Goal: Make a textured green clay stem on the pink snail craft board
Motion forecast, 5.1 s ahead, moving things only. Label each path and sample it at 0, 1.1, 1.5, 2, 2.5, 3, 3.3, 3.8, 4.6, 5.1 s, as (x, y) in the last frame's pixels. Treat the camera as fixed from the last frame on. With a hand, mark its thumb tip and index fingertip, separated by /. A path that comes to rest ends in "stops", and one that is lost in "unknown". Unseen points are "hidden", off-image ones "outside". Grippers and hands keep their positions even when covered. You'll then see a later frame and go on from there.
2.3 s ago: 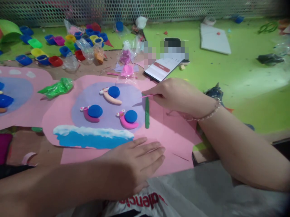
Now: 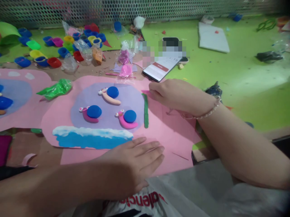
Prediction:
pink plastic sculpting tool: (148, 91) (146, 94) (148, 87) (151, 75) (146, 91) (149, 92) stops
right hand: (150, 92)/(155, 97) (152, 93)/(157, 97) (155, 85)/(145, 83) (158, 82)/(149, 84) (151, 92)/(155, 97) (155, 94)/(163, 99) stops

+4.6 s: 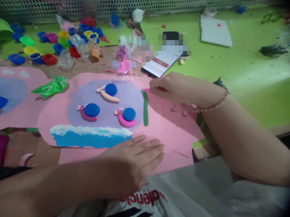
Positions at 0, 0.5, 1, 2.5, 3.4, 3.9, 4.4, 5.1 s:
pink plastic sculpting tool: (148, 89) (148, 89) (148, 89) (148, 89) (151, 82) (158, 77) (157, 72) (155, 73)
right hand: (154, 90)/(163, 96) (152, 91)/(162, 96) (153, 91)/(163, 95) (154, 91)/(163, 96) (153, 87)/(158, 92) (158, 72)/(147, 70) (142, 74)/(146, 85) (147, 82)/(149, 90)

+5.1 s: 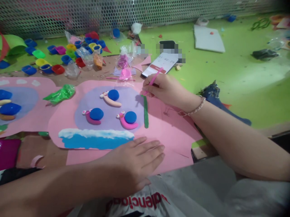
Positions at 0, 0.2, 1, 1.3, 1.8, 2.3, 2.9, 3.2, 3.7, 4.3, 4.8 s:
pink plastic sculpting tool: (153, 80) (153, 80) (153, 80) (153, 80) (153, 80) (155, 78) (167, 87) (171, 95) (161, 103) (169, 117) (169, 117)
green clay in plastic bag: (61, 95) (61, 95) (61, 95) (61, 95) (61, 95) (61, 95) (61, 95) (61, 95) (60, 94) (115, 90) (134, 96)
left hand: (152, 180)/(164, 156) (152, 180)/(164, 156) (152, 181)/(164, 157) (152, 181)/(165, 156) (151, 180)/(164, 156) (152, 180)/(164, 156) (152, 186)/(163, 156) (153, 189)/(161, 162) (58, 101)/(47, 81) (107, 96)/(109, 82) (126, 99)/(132, 90)
right hand: (146, 87)/(148, 94) (146, 88)/(148, 95) (145, 87)/(148, 95) (145, 87)/(147, 95) (146, 88)/(148, 95) (147, 85)/(149, 91) (166, 82)/(152, 86) (165, 87)/(158, 96) (168, 85)/(160, 92) (150, 90)/(138, 93) (144, 88)/(151, 92)

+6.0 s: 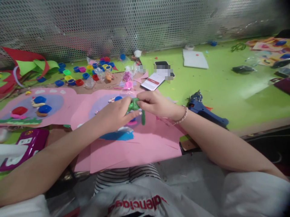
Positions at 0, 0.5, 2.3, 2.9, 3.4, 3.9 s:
green clay in plastic bag: (134, 105) (133, 106) (70, 99) stops
right hand: (138, 103)/(149, 106) (132, 105)/(141, 110) (144, 98)/(146, 96) (142, 93)/(144, 93) (140, 89)/(146, 90) (143, 89)/(145, 89)

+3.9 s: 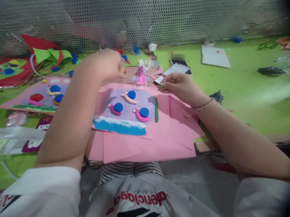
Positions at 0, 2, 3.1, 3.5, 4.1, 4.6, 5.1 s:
small green clay piece: (161, 86) hidden (156, 97) (156, 97) (157, 97) hidden hidden
left hand: (116, 79)/(108, 77) (111, 83)/(93, 81) (146, 97)/(151, 98) (148, 97)/(151, 97) (151, 99)/(153, 99) (155, 99)/(157, 97) (156, 100)/(155, 100)
right hand: (160, 85)/(162, 85) (160, 91)/(164, 90) (159, 97)/(158, 97) (160, 96)/(157, 97) (161, 97)/(157, 98) (165, 91)/(161, 91) (166, 89)/(160, 90)

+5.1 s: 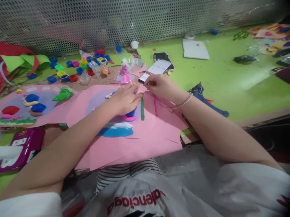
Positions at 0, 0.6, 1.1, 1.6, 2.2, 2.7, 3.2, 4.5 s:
pink plastic sculpting tool: (155, 106) (155, 106) (155, 106) (155, 106) (155, 106) (155, 106) (159, 107) (143, 54)
left hand: (141, 98)/(141, 98) (139, 93)/(143, 94) (139, 94)/(143, 97) (139, 94)/(142, 97) (140, 94)/(146, 96) (140, 95)/(144, 93) (126, 118)/(138, 101) unknown
right hand: (149, 86)/(145, 88) (149, 96)/(155, 103) (148, 98)/(152, 104) (148, 98)/(152, 104) (149, 97)/(155, 104) (155, 98)/(159, 102) (155, 98)/(160, 102) (155, 61)/(146, 76)

